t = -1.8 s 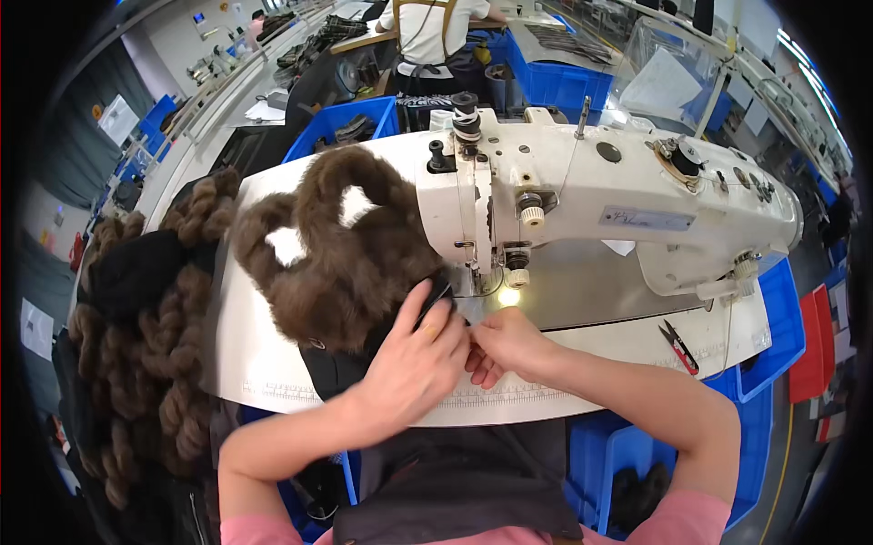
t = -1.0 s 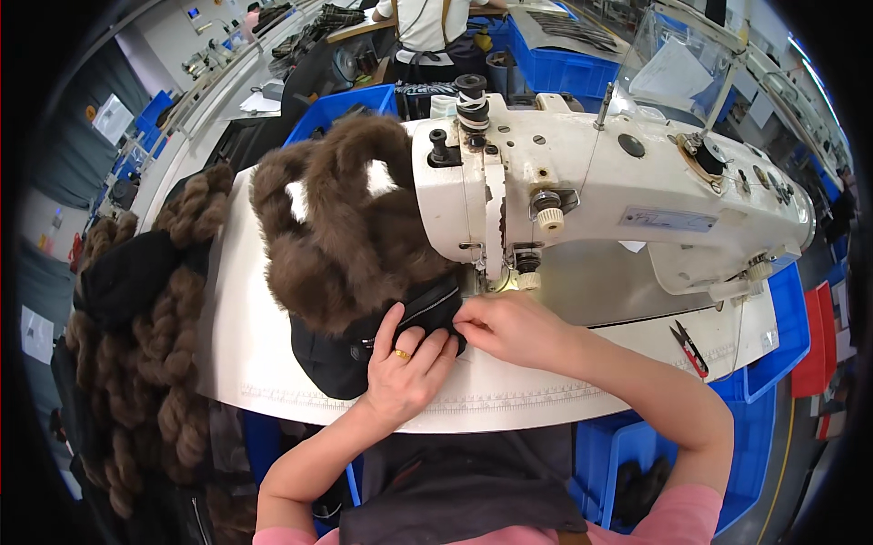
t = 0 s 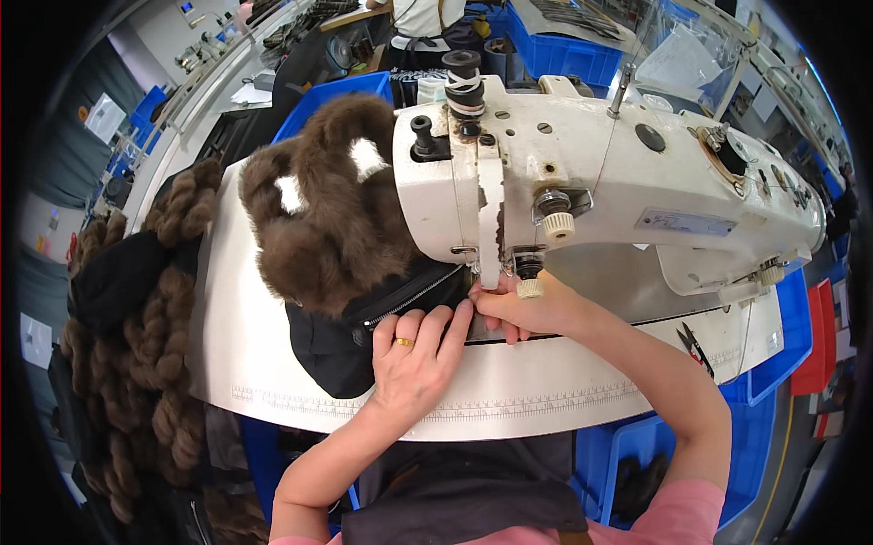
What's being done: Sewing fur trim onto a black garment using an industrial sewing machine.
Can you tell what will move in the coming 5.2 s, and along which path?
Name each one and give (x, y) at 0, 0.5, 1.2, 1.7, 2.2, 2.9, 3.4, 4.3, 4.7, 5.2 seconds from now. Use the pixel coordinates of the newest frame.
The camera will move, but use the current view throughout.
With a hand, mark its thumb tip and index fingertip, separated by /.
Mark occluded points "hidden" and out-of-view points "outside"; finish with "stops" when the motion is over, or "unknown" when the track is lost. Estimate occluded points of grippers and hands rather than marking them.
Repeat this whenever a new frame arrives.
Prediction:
black fabric piece with brown fur trim: (357, 253) (352, 267) (343, 278) (338, 282) (320, 251) (315, 243) (303, 239) (287, 225) (283, 225) (289, 237)
left hand: (452, 340)/(464, 311) (459, 348)/(471, 320) (464, 352)/(473, 323) (474, 344)/(482, 318) (457, 322)/(473, 298) (457, 322)/(467, 296) (454, 322)/(455, 306) (448, 295)/(438, 293) (446, 297)/(443, 292) (450, 311)/(457, 298)
right hand: (478, 304)/(480, 307) (473, 310)/(478, 314) (474, 314)/(498, 332) (511, 302)/(506, 320) (501, 292)/(505, 309) (504, 307)/(512, 307) (505, 319)/(503, 314) (490, 315)/(468, 295) (489, 315)/(470, 299) (488, 313)/(484, 304)

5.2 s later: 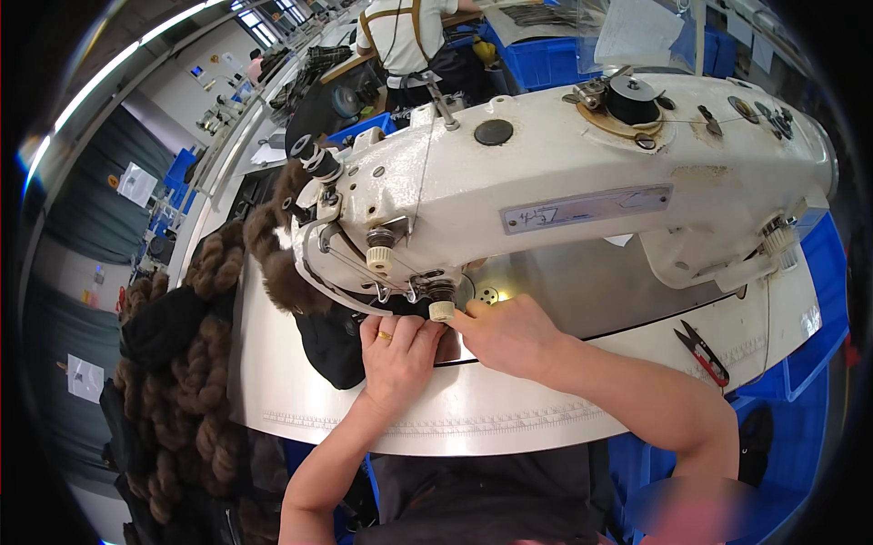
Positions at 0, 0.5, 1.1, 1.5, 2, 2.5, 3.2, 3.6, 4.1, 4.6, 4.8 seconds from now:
black fabric piece with brown fur trim: (289, 283) (312, 282) (297, 283) (297, 279) (315, 276) (315, 277) (299, 276) (289, 275) (303, 278) (322, 280) (316, 281)
left hand: (438, 334)/(439, 322) (428, 348)/(431, 322) (442, 324)/(436, 318) (437, 315)/(431, 307) (419, 320)/(422, 312) (441, 323)/(432, 318) (431, 318)/(431, 313) (428, 320)/(429, 311) (446, 336)/(451, 314) (413, 355)/(424, 327) (384, 336)/(393, 319)
right hand: (476, 333)/(470, 325) (483, 333)/(476, 327) (482, 329)/(480, 323) (467, 316)/(463, 307) (474, 312)/(471, 307) (473, 313)/(470, 308) (481, 327)/(479, 326) (478, 328)/(466, 318) (481, 325)/(471, 321) (494, 332)/(491, 322) (495, 336)/(484, 323)

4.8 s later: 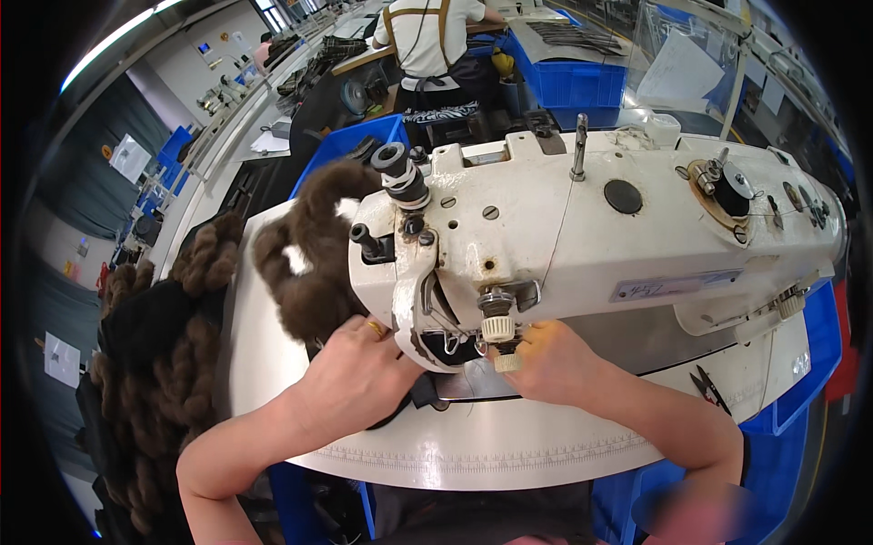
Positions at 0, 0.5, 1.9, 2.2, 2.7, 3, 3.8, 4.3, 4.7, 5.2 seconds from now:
black fabric piece with brown fur trim: (327, 297) (328, 314) (333, 344) (333, 344) (351, 333) (361, 328) (354, 327) (350, 328) (351, 328) (358, 329)
left hand: (405, 366)/(415, 348) (438, 376)/(466, 362) (455, 379)/(451, 368) (457, 380)/(448, 373) (467, 369)/(468, 344) (467, 369)/(466, 349) (461, 363)/(463, 344) (460, 370)/(469, 343) (461, 362)/(465, 342) (464, 357)/(461, 343)
right hand: (514, 368)/(503, 354) (513, 367)/(508, 358) (521, 374)/(515, 363) (524, 370)/(523, 363) (533, 372)/(539, 373) (531, 362)/(501, 352) (531, 369)/(538, 374) (529, 368)/(537, 370) (530, 368)/(533, 370) (527, 365)/(515, 348)

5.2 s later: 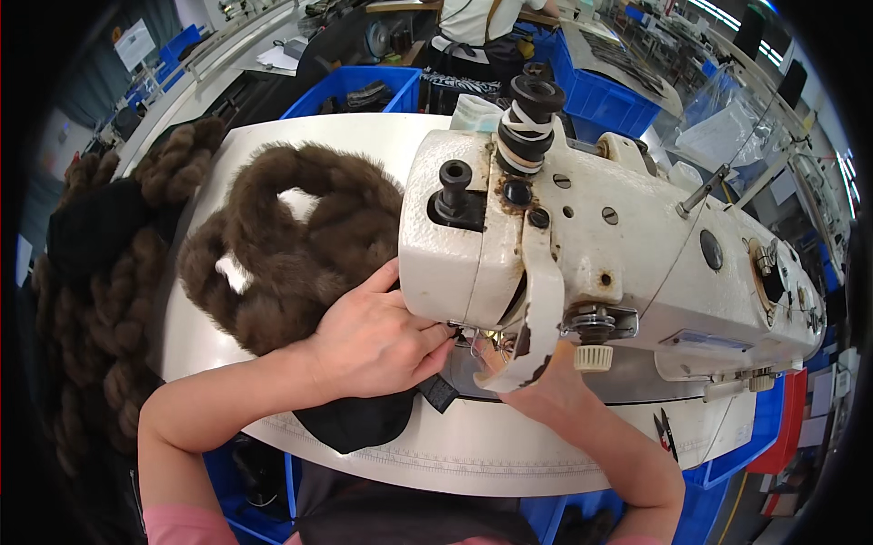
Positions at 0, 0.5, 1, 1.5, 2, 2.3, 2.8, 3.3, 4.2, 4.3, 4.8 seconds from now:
black fabric piece with brown fur trim: (327, 283) (324, 282) (334, 270) (338, 270) (338, 253) (341, 261) (326, 276) (327, 289) (327, 291) (327, 288) (330, 294)
left hand: (445, 346)/(444, 329) (451, 343)/(440, 329) (433, 323)/(433, 321) (346, 441)/(327, 434) (421, 372)/(428, 348) (448, 374)/(439, 371) (434, 373)/(434, 338) (438, 372)/(433, 335) (440, 374)/(436, 336) (441, 374)/(437, 336) (451, 387)/(451, 349)
right hand: (494, 364)/(488, 343) (492, 372)/(488, 349) (488, 352)/(480, 345) (428, 389)/(422, 355) (486, 344)/(483, 326) (476, 326)/(468, 313) (482, 355)/(470, 346) (482, 364)/(473, 350) (477, 349)/(458, 326) (477, 348)/(462, 326) (491, 362)/(484, 334)

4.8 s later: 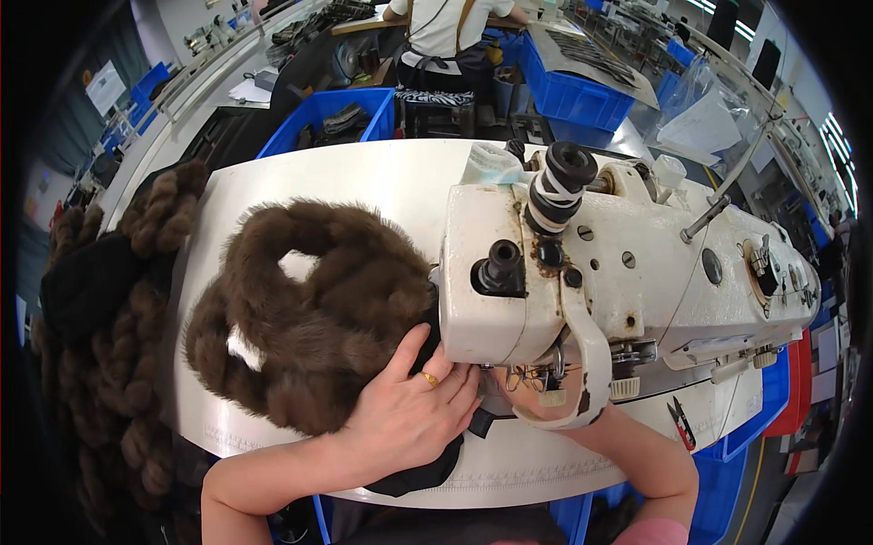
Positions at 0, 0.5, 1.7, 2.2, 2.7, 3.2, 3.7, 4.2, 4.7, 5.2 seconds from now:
black fabric piece with brown fur trim: (341, 334) (338, 340) (339, 340) (329, 343) (326, 341) (336, 334) (355, 327) (354, 338) (356, 301) (364, 289)
left hand: (474, 409)/(469, 372) (470, 405)/(467, 372) (486, 395)/(469, 363) (460, 391)/(459, 369) (472, 382)/(469, 370) (476, 377)/(467, 359) (477, 362)/(468, 351) (408, 504)/(410, 497) (355, 429)/(392, 429) (352, 407)/(358, 423)
right hand: (507, 377)/(497, 352) (514, 396)/(509, 395) (490, 378)/(480, 360) (503, 379)/(515, 380) (506, 383)/(508, 382) (500, 371)/(498, 363) (506, 353)/(497, 337) (471, 384)/(464, 348) (429, 367)/(437, 334) (433, 384)/(449, 342)

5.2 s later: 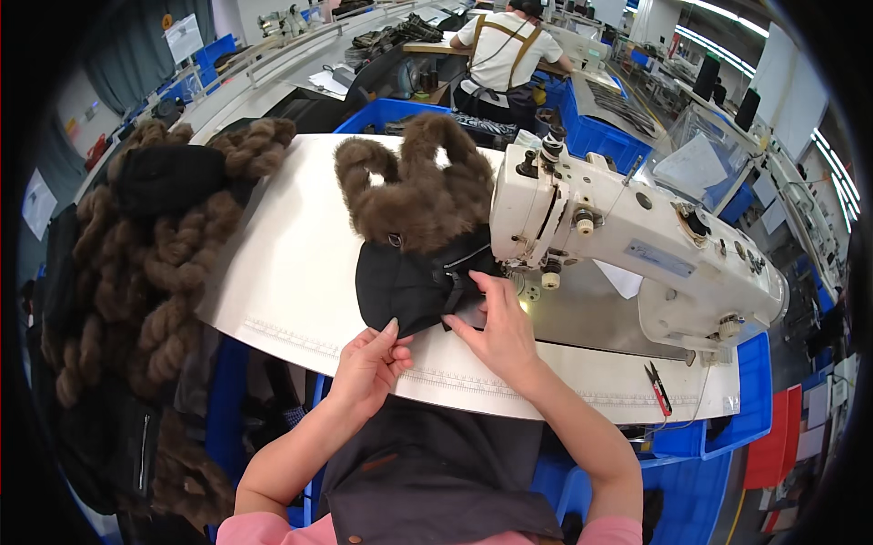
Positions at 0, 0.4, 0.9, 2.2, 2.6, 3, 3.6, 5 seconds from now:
black fabric piece with brown fur trim: (423, 229) (421, 228) (422, 225) (454, 216) (426, 246) (433, 239) (434, 244) (421, 208)
left hand: (389, 321)/(390, 338) (390, 319)/(390, 338) (397, 322)/(398, 339) (484, 300)/(470, 292) (392, 340)/(374, 303) (431, 300)/(425, 279) (424, 320)/(435, 289) (432, 279)/(432, 270)
right hand: (458, 315)/(476, 282) (472, 295)/(472, 295) (455, 300)/(465, 280) (433, 343)/(438, 315) (451, 333)/(453, 327) (433, 332)/(452, 330) (469, 325)/(474, 323) (494, 340)/(492, 324)

